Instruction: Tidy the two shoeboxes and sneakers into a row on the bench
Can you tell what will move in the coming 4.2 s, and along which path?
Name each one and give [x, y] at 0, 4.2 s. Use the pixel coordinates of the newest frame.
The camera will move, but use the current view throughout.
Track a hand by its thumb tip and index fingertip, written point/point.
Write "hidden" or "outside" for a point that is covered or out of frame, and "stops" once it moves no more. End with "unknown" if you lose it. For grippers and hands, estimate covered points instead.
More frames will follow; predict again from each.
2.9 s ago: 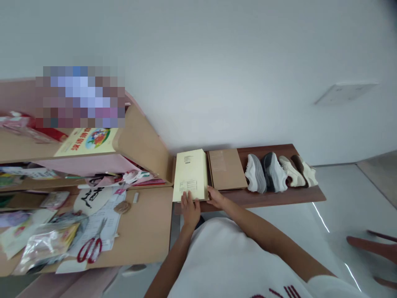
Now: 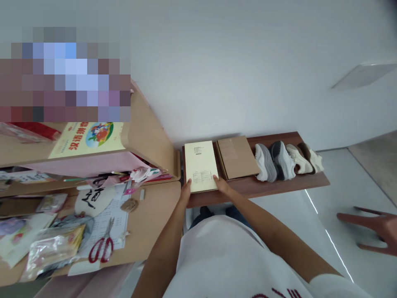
right hand: [212, 174]/[211, 177] [222, 172]/[221, 166]

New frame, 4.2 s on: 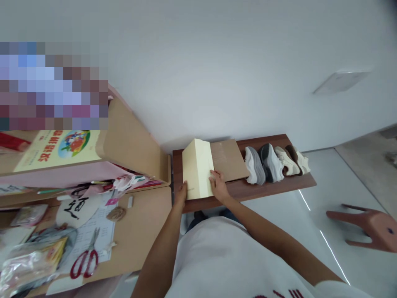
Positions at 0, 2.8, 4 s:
pale yellow shoebox: [198, 170] [189, 168] [189, 168]
left hand: [187, 182]/[187, 187] [215, 171]/[215, 170] [224, 174]/[216, 167]
right hand: [211, 178]/[210, 171] [240, 168]/[244, 160] [229, 168]/[228, 161]

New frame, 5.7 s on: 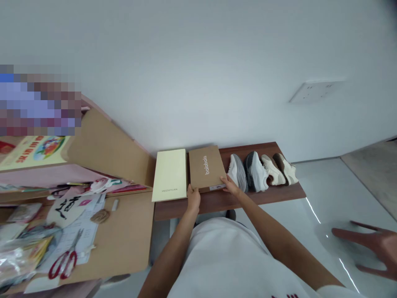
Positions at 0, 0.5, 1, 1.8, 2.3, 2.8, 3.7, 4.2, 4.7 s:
white sneaker with grey sole: [237, 172] [237, 172] [237, 172] [237, 173] [236, 167] [229, 161] stops
white sneaker with grey sole: [256, 171] [256, 171] [256, 171] [255, 171] [253, 165] [247, 159] stops
small cream sneaker: [273, 171] [273, 171] [273, 171] [273, 171] [273, 171] [273, 171] [271, 165] [266, 170] [265, 162]
small cream sneaker: [286, 169] [286, 169] [286, 169] [286, 169] [286, 169] [286, 169] [286, 169] [281, 168] [283, 161]
left hand: [196, 188]/[193, 183] [197, 190]/[188, 185] [200, 195]/[189, 187] [238, 190]/[235, 185] [239, 185]/[238, 178] [236, 179]/[236, 175] [255, 184]/[253, 176] [273, 186]/[269, 182] [272, 174]/[271, 169]
right hand: [221, 176]/[220, 173] [216, 181]/[215, 175] [220, 183]/[221, 176] [260, 188]/[261, 186] [258, 179]/[257, 175] [250, 175]/[250, 173] [270, 175]/[266, 172] [291, 183]/[287, 175] [287, 173]/[285, 168]

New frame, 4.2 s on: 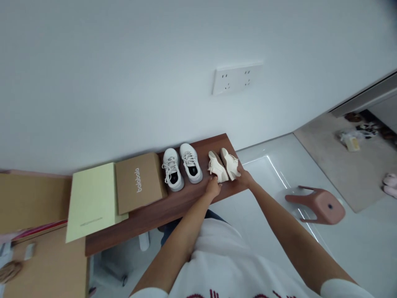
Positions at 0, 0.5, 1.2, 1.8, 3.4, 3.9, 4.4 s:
small cream sneaker: [217, 167] [214, 159] [207, 154] [208, 154] [211, 155] [220, 165] [218, 163]
small cream sneaker: [230, 164] [230, 156] [222, 149] [221, 149] hidden [233, 157] [231, 154]
left hand: [220, 186]/[218, 181] [218, 174]/[219, 168] [214, 167]/[215, 164] [216, 170]/[218, 163] [214, 169]/[214, 167] [217, 176]/[217, 176] [203, 186]/[202, 177]
right hand: [237, 179]/[234, 170] [233, 170]/[232, 165] [226, 161]/[222, 157] [224, 162]/[222, 159] unknown

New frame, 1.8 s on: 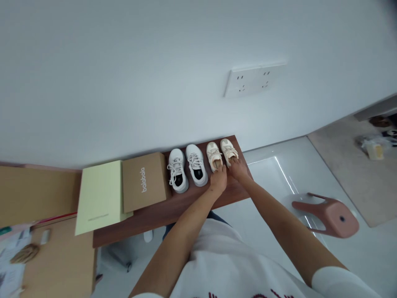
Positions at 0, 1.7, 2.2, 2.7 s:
small cream sneaker: [215, 156] [218, 158] [226, 168] [224, 168]
small cream sneaker: [229, 152] hidden [241, 161] [239, 159]
left hand: [222, 174]/[225, 167] [220, 172]/[220, 170] [223, 180]/[223, 179] [208, 191]/[207, 181]

